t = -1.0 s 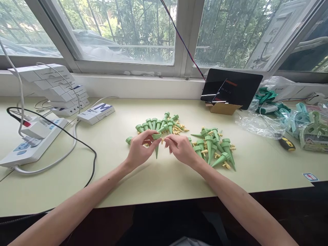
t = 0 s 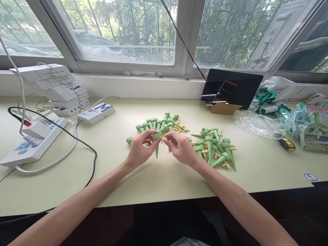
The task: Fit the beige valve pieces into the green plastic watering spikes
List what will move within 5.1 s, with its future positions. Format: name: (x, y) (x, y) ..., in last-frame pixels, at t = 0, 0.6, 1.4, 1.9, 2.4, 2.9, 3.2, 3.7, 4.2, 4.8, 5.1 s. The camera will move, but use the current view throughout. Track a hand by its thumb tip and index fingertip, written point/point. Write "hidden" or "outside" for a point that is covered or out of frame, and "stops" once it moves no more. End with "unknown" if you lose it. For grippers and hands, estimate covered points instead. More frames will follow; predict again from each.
left hand: (161, 139)/(159, 135) (164, 143)/(161, 134) stops
right hand: (165, 141)/(165, 142) (167, 138)/(171, 147) (166, 139)/(167, 142) (167, 138)/(170, 147) (164, 140)/(166, 142) (166, 140)/(167, 144) (167, 138)/(170, 148) (166, 139)/(167, 142) (167, 140)/(169, 146) (166, 138)/(172, 149) (166, 139)/(167, 144)

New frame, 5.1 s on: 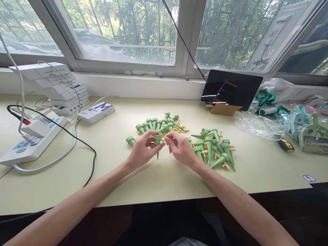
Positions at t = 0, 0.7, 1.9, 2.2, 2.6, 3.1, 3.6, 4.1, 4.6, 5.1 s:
green watering spike: (158, 144) (157, 145) (159, 146) (160, 146) (163, 150) (164, 153) (163, 153) (164, 150) (162, 149) (160, 148)
beige valve piece: (163, 141) (163, 142) (165, 141) (165, 141) (166, 144) (167, 148) hidden hidden hidden hidden
left hand: (166, 144)/(160, 136) (165, 145)/(160, 137) (163, 141)/(162, 137) (163, 140)/(161, 138) (164, 143)/(161, 142) (165, 145)/(162, 144) (155, 134)/(154, 140) (157, 136)/(156, 142) (157, 137)/(156, 143) (156, 138)/(151, 148)
right hand: (166, 138)/(167, 144) (166, 141)/(166, 145) (167, 139)/(167, 143) (168, 138)/(167, 140) (172, 135)/(170, 138) (169, 139)/(168, 143) (161, 148)/(160, 147) (163, 151)/(158, 143) (164, 145)/(160, 145) (163, 147)/(160, 149)

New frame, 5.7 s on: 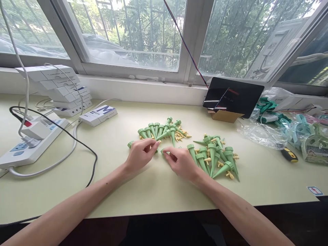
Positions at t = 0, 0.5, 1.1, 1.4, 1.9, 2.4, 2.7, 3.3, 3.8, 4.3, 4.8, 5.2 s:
beige valve piece: hidden hidden hidden hidden hidden hidden hidden hidden (160, 149) (160, 157) (160, 161) (162, 163)
left hand: (158, 143)/(156, 150) (156, 142)/(156, 145) (156, 143)/(155, 147) (157, 144)/(156, 148) (159, 148)/(158, 147) (160, 152)/(159, 150) (161, 151)/(161, 151) (159, 144)/(160, 146) (155, 139)/(156, 143) (151, 134)/(153, 139) (154, 136)/(155, 142) (155, 136)/(159, 140)
right hand: (166, 155)/(162, 156) (158, 169)/(158, 175) (165, 159)/(165, 164) (166, 156)/(167, 162) (168, 153)/(170, 160) (165, 157)/(165, 163) (165, 157)/(163, 162) (165, 155)/(161, 151) (165, 155)/(161, 149) (163, 157)/(159, 151) (162, 158)/(158, 152) (163, 158)/(167, 164)

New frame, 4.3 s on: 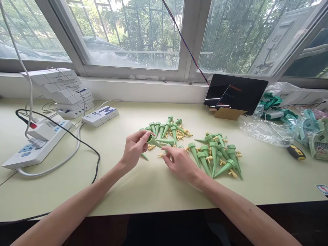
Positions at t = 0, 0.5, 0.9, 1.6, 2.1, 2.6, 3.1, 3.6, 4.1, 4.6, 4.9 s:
green watering spike: (155, 142) (157, 146) (160, 147) (150, 148) (149, 149) (148, 150) (149, 151) (150, 152) (154, 153) stops
beige valve piece: (161, 156) (161, 160) (163, 162) (162, 163) (170, 151) hidden hidden hidden hidden hidden hidden
left hand: (151, 133)/(154, 139) (154, 135)/(156, 141) (156, 136)/(159, 140) (149, 128)/(148, 141) (150, 129)/(154, 140) (151, 131)/(157, 143) (152, 133)/(156, 143) (153, 133)/(158, 142) (155, 134)/(161, 142) stops
right hand: (164, 157)/(160, 150) (163, 157)/(159, 151) (164, 157)/(168, 163) (164, 163)/(165, 166) (169, 152)/(170, 156) (178, 137)/(180, 141) (183, 136)/(180, 137) (183, 137)/(181, 138) (182, 138)/(181, 141) (182, 137)/(183, 143) (181, 134)/(182, 141)

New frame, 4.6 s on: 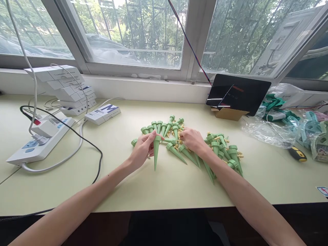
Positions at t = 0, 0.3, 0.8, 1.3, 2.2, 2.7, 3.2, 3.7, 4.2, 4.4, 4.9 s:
green watering spike: (156, 151) (155, 151) (156, 150) (159, 151) (162, 153) (164, 150) stops
left hand: (159, 133)/(163, 142) (158, 132)/(163, 141) (158, 131)/(163, 141) (158, 133)/(164, 142) (162, 136)/(165, 146) (163, 136)/(166, 141) (164, 137)/(168, 141) (162, 137)/(166, 138) (165, 141)/(167, 135) (165, 142)/(166, 136) (166, 142)/(164, 137)
right hand: (183, 136)/(184, 142) (183, 134)/(184, 140) (172, 140)/(172, 142) (169, 143)/(170, 146) (170, 142)/(170, 143) (171, 141)/(172, 143) (171, 141)/(168, 142) (170, 143)/(167, 143) (171, 142)/(169, 144) (171, 142)/(170, 145) (171, 141)/(171, 148)

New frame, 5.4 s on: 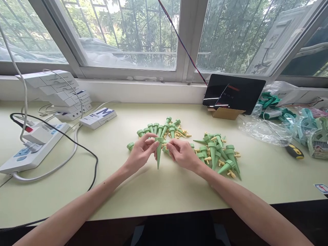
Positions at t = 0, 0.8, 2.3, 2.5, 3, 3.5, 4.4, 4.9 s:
left hand: (160, 142)/(159, 139) (162, 145)/(161, 144) (162, 147)/(161, 147) stops

